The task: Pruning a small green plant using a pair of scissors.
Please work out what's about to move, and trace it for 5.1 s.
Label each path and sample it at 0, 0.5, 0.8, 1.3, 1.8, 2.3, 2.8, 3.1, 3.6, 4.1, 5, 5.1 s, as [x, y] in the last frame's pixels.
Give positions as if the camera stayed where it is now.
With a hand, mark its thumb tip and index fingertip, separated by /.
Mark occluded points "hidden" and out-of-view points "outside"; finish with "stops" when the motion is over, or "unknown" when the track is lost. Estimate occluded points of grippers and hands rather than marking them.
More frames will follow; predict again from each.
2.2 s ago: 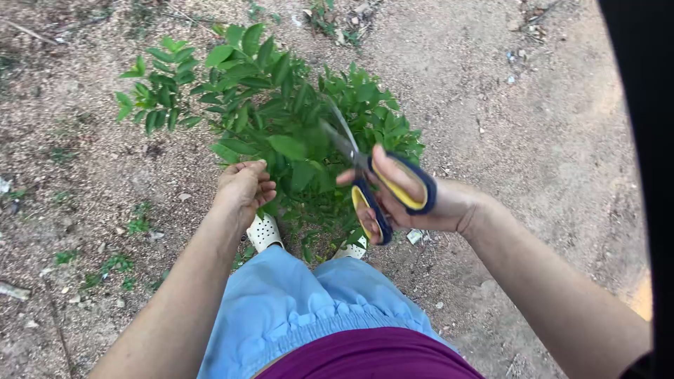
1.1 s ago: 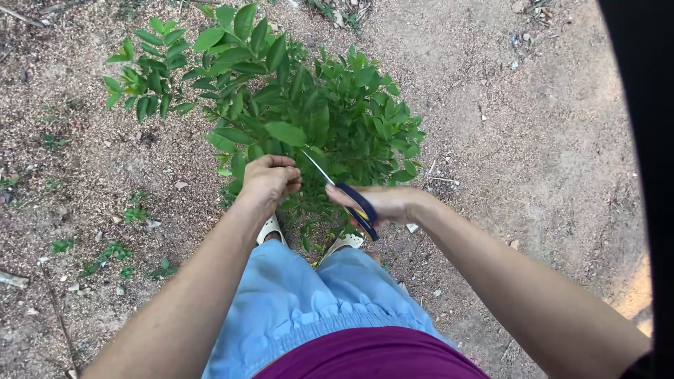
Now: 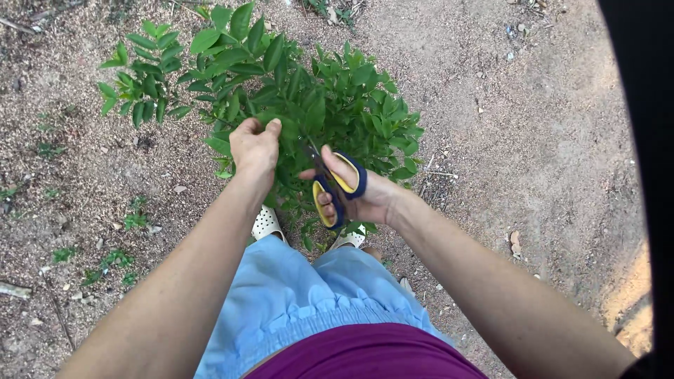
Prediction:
navy and yellow scissors: [331, 183] [335, 200] [324, 182] [320, 207] [296, 201] [299, 212] [316, 198] [299, 190] [302, 189] [298, 184] [337, 201] [338, 192]
left hand: [277, 119]/[270, 120] [263, 133]/[267, 142] [260, 146]/[259, 151] [240, 165]/[191, 156] [252, 187]/[252, 184] [242, 189]/[242, 180] [273, 159]/[271, 162] [266, 175]/[275, 179] [248, 187]/[258, 190] [300, 160]/[310, 173] [314, 143]/[311, 151] [315, 144]/[314, 153]
right hand: [331, 147]/[303, 182] [338, 169]/[311, 204] [309, 162]/[301, 182] [306, 209]/[316, 220] [274, 195]/[289, 208] [281, 205]/[287, 218] [298, 194]/[313, 202] [277, 198]/[303, 190] [284, 186]/[298, 202] [283, 189]/[298, 173] [346, 181]/[318, 226] [344, 167]/[320, 210]

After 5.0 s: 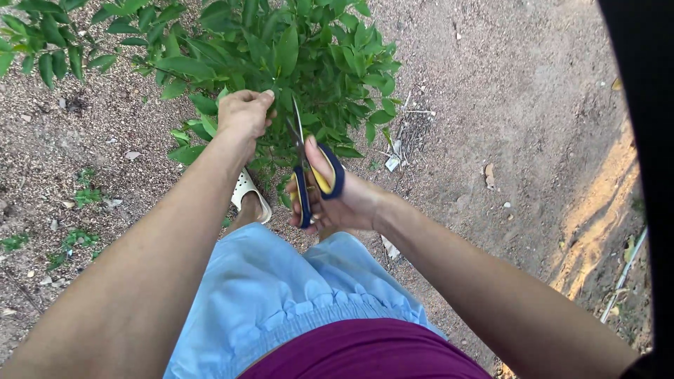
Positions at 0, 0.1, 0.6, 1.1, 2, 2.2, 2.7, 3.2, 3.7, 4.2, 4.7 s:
navy and yellow scissors: [307, 165] [307, 153] [319, 181] [299, 136] [280, 149] [260, 133] [282, 139] [301, 162] [408, 161] [427, 160] [413, 144]
left hand: [274, 93]/[271, 102] [274, 94]/[275, 104] [266, 107]/[267, 115] [250, 114]/[256, 123] [223, 126]/[228, 133] [218, 130]/[223, 136] [222, 138]/[224, 145] [236, 137]/[241, 143] [290, 126]/[314, 138] [373, 114]/[370, 121] [367, 140]/[370, 142]
right hand: [315, 140]/[288, 196] [312, 123]/[289, 176] [332, 148]/[298, 208] [307, 97]/[280, 154] [300, 111]/[261, 173] [279, 93]/[240, 145] [293, 102]/[275, 139] [302, 134]/[281, 186] [419, 133]/[390, 176] [428, 151]/[412, 184] [405, 147]/[412, 164]

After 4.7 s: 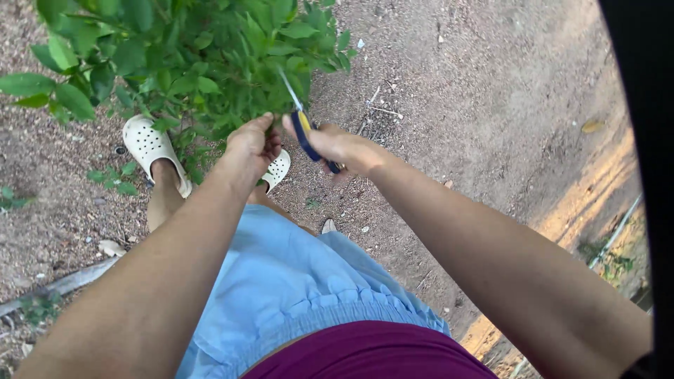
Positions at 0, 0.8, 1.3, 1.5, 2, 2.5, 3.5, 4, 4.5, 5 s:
navy and yellow scissors: [305, 124] [285, 108] [322, 143] [305, 152] [313, 111] [304, 151] [302, 174] [283, 164] [271, 163] [279, 154]
left hand: [269, 114]/[273, 117] [261, 129]/[262, 135] [252, 123]/[257, 126] [259, 124]/[262, 128] [255, 128]/[259, 132] [253, 136]/[260, 140] [251, 150]/[247, 150] [243, 157]/[240, 158] [235, 156]/[233, 155] [236, 131]/[236, 126]
right hand: [284, 123]/[310, 152] [266, 125]/[317, 119] [305, 131]/[332, 165] [285, 154]/[313, 170] [292, 111]/[317, 135] [284, 150]/[317, 176] [281, 176]/[318, 197] [262, 169]/[297, 184] [249, 170]/[299, 186] [253, 151]/[292, 178]

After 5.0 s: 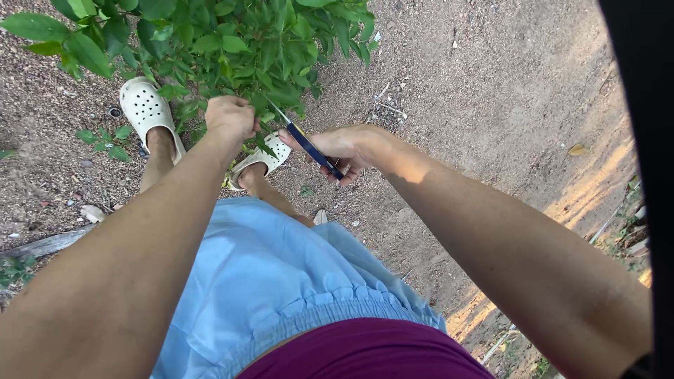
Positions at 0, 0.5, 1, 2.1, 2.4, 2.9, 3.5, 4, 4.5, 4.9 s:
navy and yellow scissors: [304, 141] [300, 124] [305, 133] [302, 70] [325, 86] [311, 33] [261, 45] [207, 64] [147, 54] [122, 31]
left hand: [252, 110]/[252, 104] [249, 114]/[248, 109] [248, 112]/[248, 106] [255, 115]/[251, 113] [260, 113]/[263, 109] [265, 88]/[270, 82] [226, 58]/[218, 52] outside outside outside
right hand: [281, 135]/[312, 168] [279, 121]/[305, 149] [280, 128]/[312, 162] [285, 72]/[316, 106] [305, 75]/[323, 114] [285, 13]/[316, 60] [243, 9]/[259, 87] [181, 19]/[196, 110] outside/[128, 87] outside/[98, 61]

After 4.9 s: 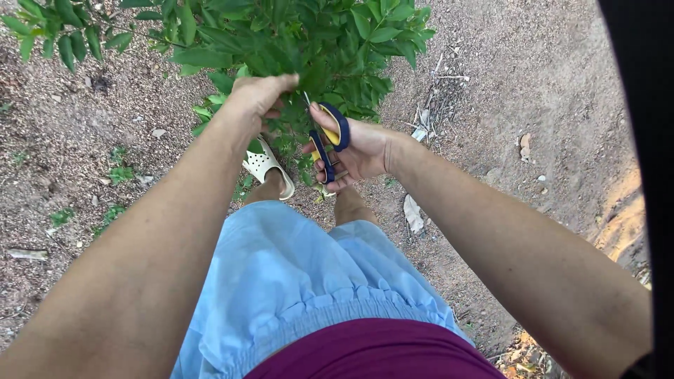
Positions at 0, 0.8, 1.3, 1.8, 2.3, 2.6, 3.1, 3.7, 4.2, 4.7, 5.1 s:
navy and yellow scissors: [322, 135] [314, 152] [296, 139] [272, 106] [281, 100] [300, 122] [298, 166] [275, 154] [356, 138] [394, 101] [433, 110]
left hand: [290, 70]/[282, 86] [275, 126]/[271, 126] [229, 33]/[217, 48] [233, 89]/[232, 97] [211, 88]/[176, 92] [238, 92]/[206, 83] [254, 143]/[249, 142] [259, 155]/[250, 158] [290, 122]/[272, 114] [358, 134]/[351, 132] [389, 130]/[384, 128]
right hand: [316, 103]/[307, 155] [301, 141]/[311, 175] [284, 130]/[289, 171] [251, 88]/[273, 138] [267, 70]/[276, 138] [290, 103]/[298, 151] [279, 161]/[304, 190] [252, 147]/[284, 173] [340, 130]/[360, 155] [382, 91]/[394, 120] [423, 110]/[429, 132]

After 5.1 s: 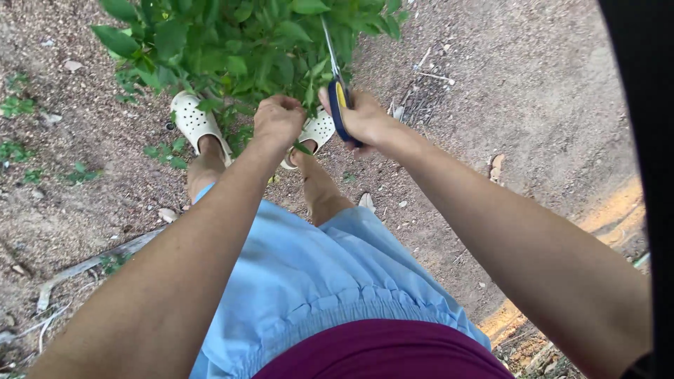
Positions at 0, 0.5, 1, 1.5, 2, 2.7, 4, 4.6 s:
navy and yellow scissors: [339, 92] [316, 33] [315, 52] [365, 28] [375, 76] [352, 86] [363, 63] [381, 60]
left hand: [300, 109]/[297, 106] [289, 93]/[288, 92] [282, 77]/[280, 76] [303, 85]/[300, 83] [321, 92]/[322, 93] [310, 96]/[312, 97] [286, 87]/[288, 90] [307, 91]/[309, 91]
right hand: [320, 88]/[337, 122] [294, 28]/[334, 68] [294, 55]/[321, 80] [345, 7]/[355, 61] [363, 66]/[367, 97] [337, 91]/[347, 110] [347, 54]/[357, 85] [363, 57]/[390, 87]

